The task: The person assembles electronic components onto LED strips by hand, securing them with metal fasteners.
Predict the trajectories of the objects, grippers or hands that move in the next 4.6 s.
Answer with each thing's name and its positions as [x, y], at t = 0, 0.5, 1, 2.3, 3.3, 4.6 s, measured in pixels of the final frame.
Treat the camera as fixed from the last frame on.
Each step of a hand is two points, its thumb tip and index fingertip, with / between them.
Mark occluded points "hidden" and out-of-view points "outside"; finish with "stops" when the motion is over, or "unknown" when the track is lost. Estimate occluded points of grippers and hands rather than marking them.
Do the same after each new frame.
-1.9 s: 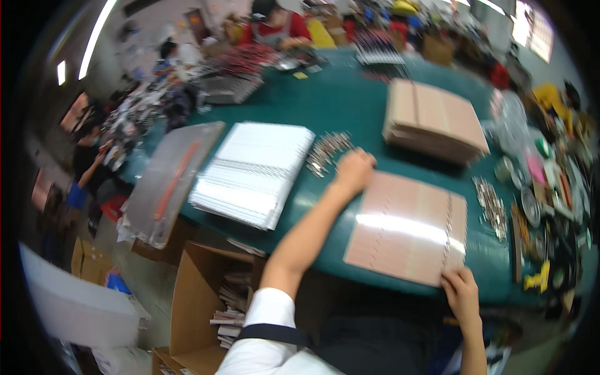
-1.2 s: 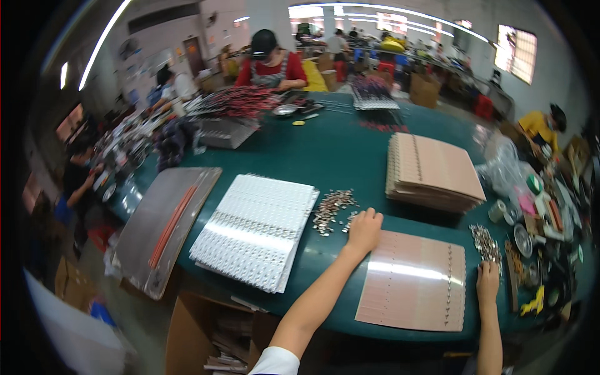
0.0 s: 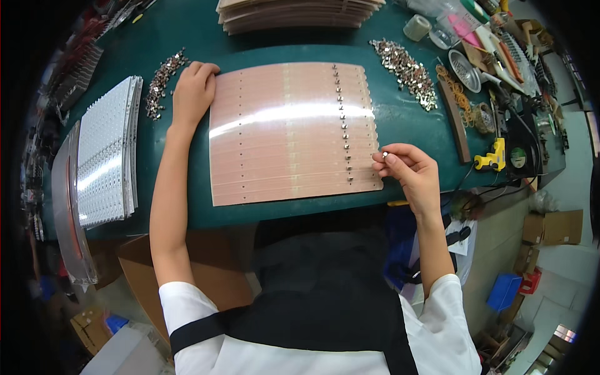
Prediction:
pink LED strip panel: [292, 131] [292, 131] [292, 131] [298, 40] outside outside
pink LED strip panel: [106, 150] [106, 150] [106, 150] [106, 150] [106, 150] [42, 141]
small metal fastener: [385, 155] [355, 190] [353, 191] [420, 129] hidden hidden
left hand: [212, 73]/[216, 70] [211, 72]/[215, 66] [209, 72]/[213, 67] [165, 79]/[169, 57] [302, 7]/outside unknown
right hand: [389, 154]/[382, 148] [358, 192]/[360, 187] [358, 194]/[358, 188] [431, 74]/[418, 53] outside [403, 70]/[396, 67]

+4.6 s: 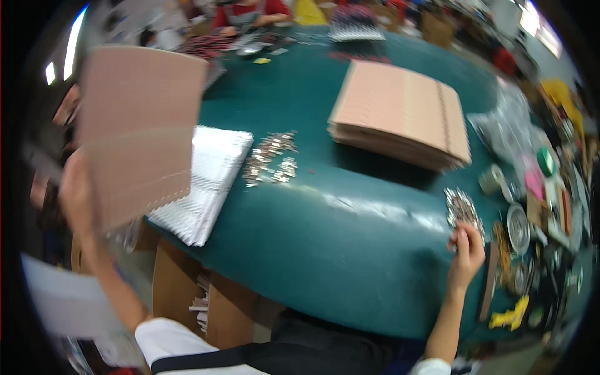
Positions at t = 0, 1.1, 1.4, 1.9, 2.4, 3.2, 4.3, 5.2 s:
pink LED strip panel: [141, 136] [357, 248] [354, 259] stops
small metal fastener: hidden [432, 214] [422, 212] [404, 216] [403, 218] hidden [404, 218] [404, 218]
left hand: [81, 160]/[84, 150] [326, 262]/[341, 251] [329, 253]/[345, 228] [291, 171]/[290, 161] [292, 170]/[294, 166] [309, 174]/[311, 171] [297, 171]/[298, 166] [297, 173]/[301, 167]
right hand: [461, 230]/[457, 224] [434, 217]/[439, 209] [425, 216]/[427, 211] [410, 219]/[409, 215] [407, 222]/[408, 218] [460, 216]/[463, 212] [409, 228]/[410, 224] [455, 231]/[459, 231]

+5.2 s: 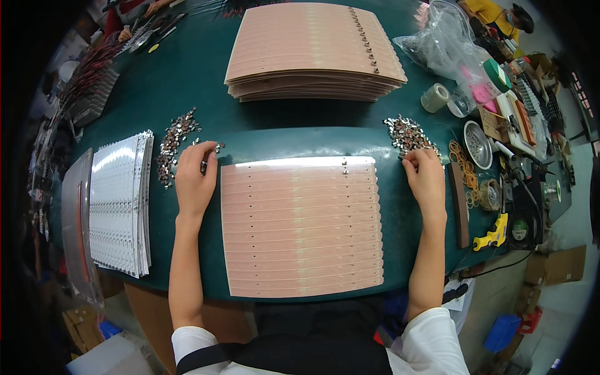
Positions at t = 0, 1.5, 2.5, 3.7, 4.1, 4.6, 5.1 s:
small metal fastener: [403, 158] [343, 178] [345, 177] [345, 182] stops
small metal fastener: hidden hidden hidden [353, 181] [346, 190] stops
right hand: [406, 161]/[410, 160] [348, 181]/[349, 178] [354, 184]/[352, 180] [359, 183]/[358, 176] [353, 190]/[353, 185] [360, 184]/[360, 176] [372, 169]/[371, 162]

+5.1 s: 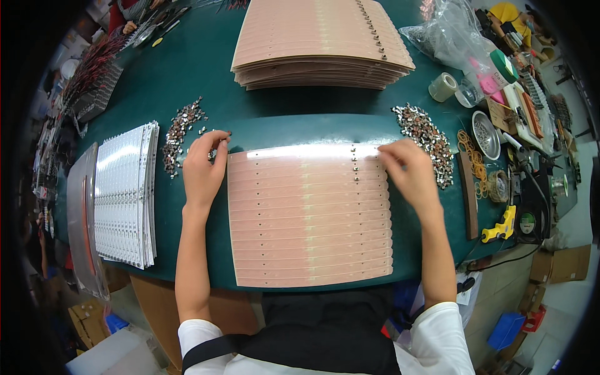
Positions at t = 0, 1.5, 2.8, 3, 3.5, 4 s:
small metal fastener: [379, 148] [359, 185] stops
right hand: [383, 156]/[382, 149] [363, 190]/[362, 184] [367, 198]/[369, 194] [366, 197]/[368, 193] [415, 151]/[417, 146] [414, 143]/[418, 138]

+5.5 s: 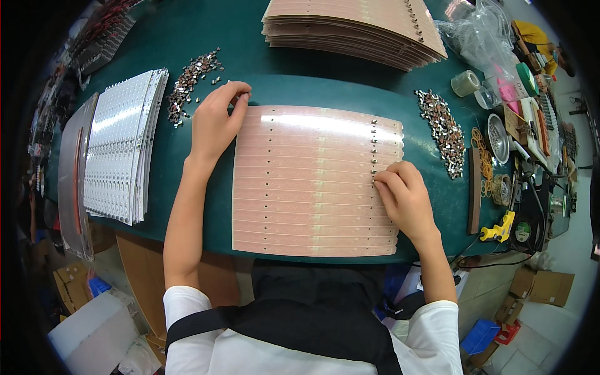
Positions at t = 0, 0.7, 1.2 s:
small metal fastener: hidden [423, 112] [396, 175]
right hand: [380, 184]/[381, 178] [428, 118]/[425, 110] [397, 180]/[400, 172]

